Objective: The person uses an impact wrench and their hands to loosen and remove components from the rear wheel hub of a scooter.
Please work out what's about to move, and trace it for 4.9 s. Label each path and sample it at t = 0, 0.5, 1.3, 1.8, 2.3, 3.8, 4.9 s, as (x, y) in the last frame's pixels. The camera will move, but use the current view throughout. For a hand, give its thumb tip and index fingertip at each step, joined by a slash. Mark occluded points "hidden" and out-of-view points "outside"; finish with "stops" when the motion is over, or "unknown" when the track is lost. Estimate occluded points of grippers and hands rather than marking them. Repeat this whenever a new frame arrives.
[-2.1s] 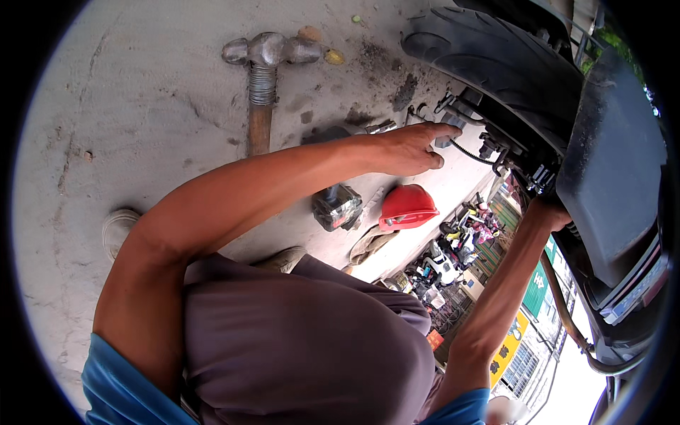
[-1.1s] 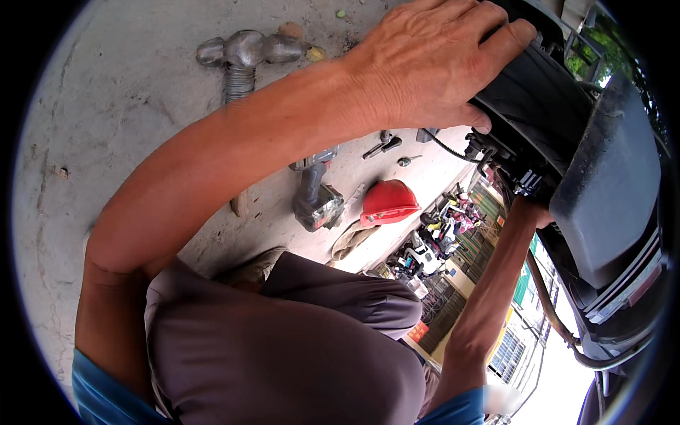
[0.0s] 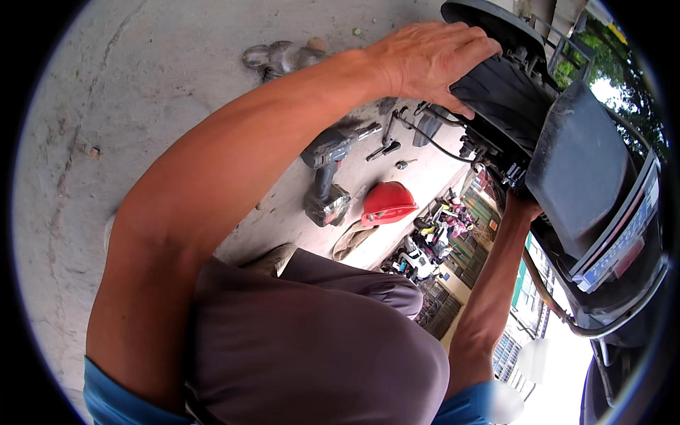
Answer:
scooter rear wheel: (499, 96) (489, 99) hidden hidden hidden (473, 46) (467, 66)
left hand: (466, 103)/(496, 50) (461, 105)/(495, 56) (430, 79)/(446, 48) (377, 50)/(394, 39) (429, 63)/(455, 50) (475, 30)/outside (464, 60)/(482, 5)
right hand: (524, 170)/(542, 162) (509, 176)/(523, 161) (531, 176)/(544, 176) (533, 180)/(539, 182) (537, 178)/(536, 185) (542, 170)/(539, 174) (479, 158)/(482, 144)

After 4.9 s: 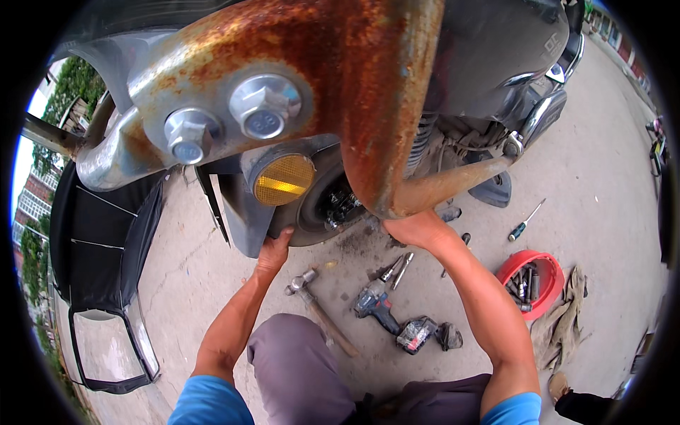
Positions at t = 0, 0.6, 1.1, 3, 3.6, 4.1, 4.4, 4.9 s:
scooter rear wheel: (324, 202) (328, 192) (320, 180) (337, 193) (333, 194) (336, 196) stops
left hand: (292, 227)/(272, 210) (285, 225)/(258, 199) (282, 222)/(258, 199) (292, 228)/(270, 200) (291, 231)/(268, 199) unknown
right hand: (385, 208)/(378, 199) (384, 202)/(381, 183) (389, 300)/(387, 294) (379, 173)/(369, 153) (375, 161)/(370, 154) (376, 167)/(369, 149) (374, 166)/(366, 143) (374, 168)/(369, 134)

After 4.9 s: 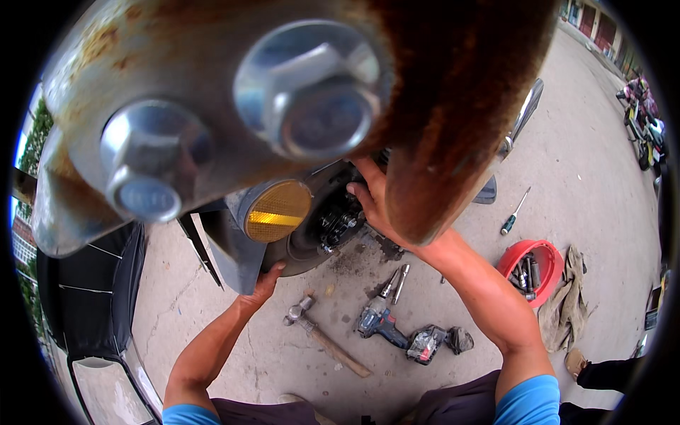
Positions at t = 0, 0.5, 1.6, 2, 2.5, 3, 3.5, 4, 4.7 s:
black-handled screwdriver: hidden hidden hidden hidden hidden (359, 171) (385, 184) (411, 198) (329, 277)
scooter rear wheel: (327, 221) (331, 225) (328, 227) (326, 230) (327, 220) (328, 222) (327, 225) (327, 237) hidden
left hand: (284, 265)/(269, 240) (289, 266)/(262, 236) (285, 263)/(272, 239) (286, 261)/(273, 238) (287, 255)/(268, 229) (285, 255)/(271, 232) (283, 258)/(267, 230) (295, 252)/(282, 223) (305, 245)/(305, 224)
right hand: (363, 185)/(354, 150) (367, 185)/(360, 152) (362, 178)/(356, 149) (368, 182)/(363, 150) (362, 180)/(358, 152) (358, 184)/(357, 157) (359, 183)/(354, 156) (396, 196)/(418, 180) (333, 276)/(336, 273)

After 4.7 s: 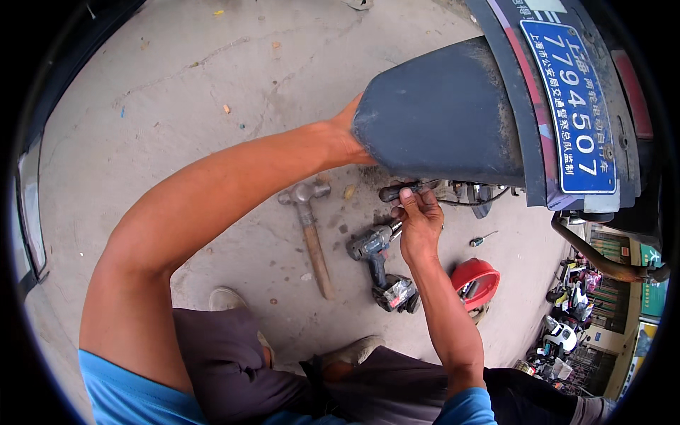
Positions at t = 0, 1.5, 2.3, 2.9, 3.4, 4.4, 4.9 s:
cordless impact wrench: (377, 266) (367, 259) (392, 253) (431, 284) (423, 274) stops
black-handled screwdriver: (402, 191) (339, 219) stops
left hand: (417, 149)/(427, 130) (412, 163)/(420, 145) (352, 171)/(330, 135) (461, 216)/(457, 233) (458, 208)/(454, 224) (454, 201)/(460, 209) (409, 195)/(402, 193)
right hand: (402, 192)/(403, 190) (367, 228)/(379, 226) (385, 265)/(402, 244) (430, 280)/(420, 266) (426, 267)/(413, 255) (428, 266)/(423, 263) (431, 270)/(423, 260)

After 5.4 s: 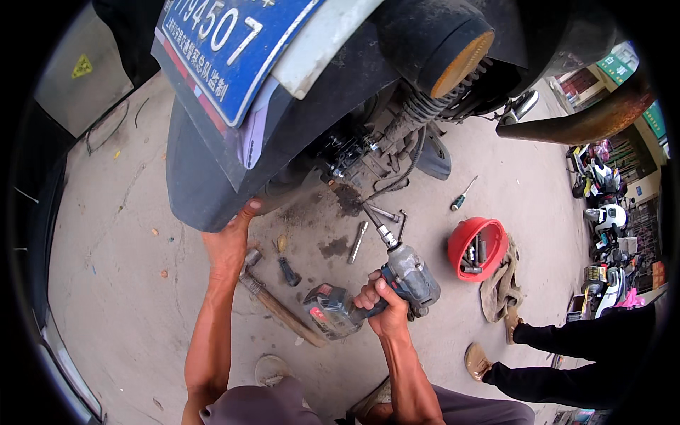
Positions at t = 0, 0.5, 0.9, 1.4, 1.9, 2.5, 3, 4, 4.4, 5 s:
cordless impact wrench: (382, 292) (395, 274) (396, 269) (416, 249) (410, 250) (410, 254) (406, 258) (401, 263) (408, 282) (382, 308)
scooter rear wheel: (319, 165) (301, 144) (297, 144) (298, 140) (299, 139) (301, 139) (302, 157) hidden hidden hidden
left hand: (259, 202)/(226, 186) (242, 209)/(189, 180) (241, 206)/(188, 181) (242, 196)/(183, 173) unknown
right hand: (383, 280)/(374, 276) (388, 260)/(377, 252) (381, 258)/(376, 254) (393, 242)/(390, 235) (389, 241)/(390, 241) (395, 243)/(387, 238) (401, 242)/(392, 235) (432, 233)/(415, 231) (433, 261)/(416, 261) (393, 288)/(384, 291)

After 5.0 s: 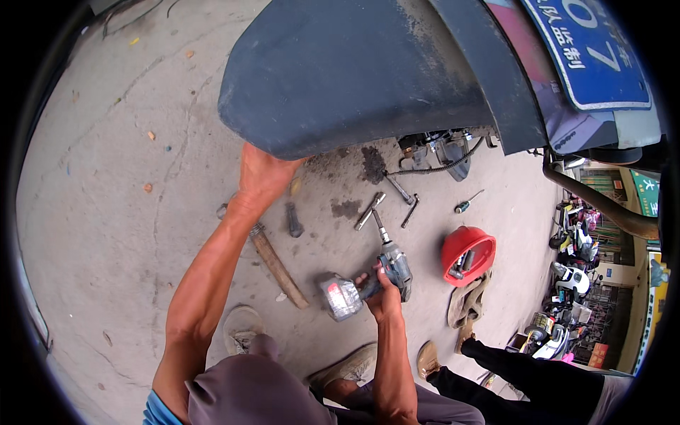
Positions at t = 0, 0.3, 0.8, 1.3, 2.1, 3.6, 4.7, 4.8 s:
scooter rear wheel: hidden hidden hidden (389, 132) (363, 100) (431, 95) stops
left hand: (317, 147)/(299, 126) (308, 146)/(298, 128) (302, 152)/(301, 136) (297, 155)/(271, 125) (284, 146)/(248, 104) (323, 188)/(288, 142) (416, 138)/(432, 111) (417, 138)/(431, 111)
right hand: (386, 267)/(375, 267) (409, 231)/(393, 236) (423, 160)/(398, 168) (447, 150)/(452, 133) (439, 139)/(442, 144) stops

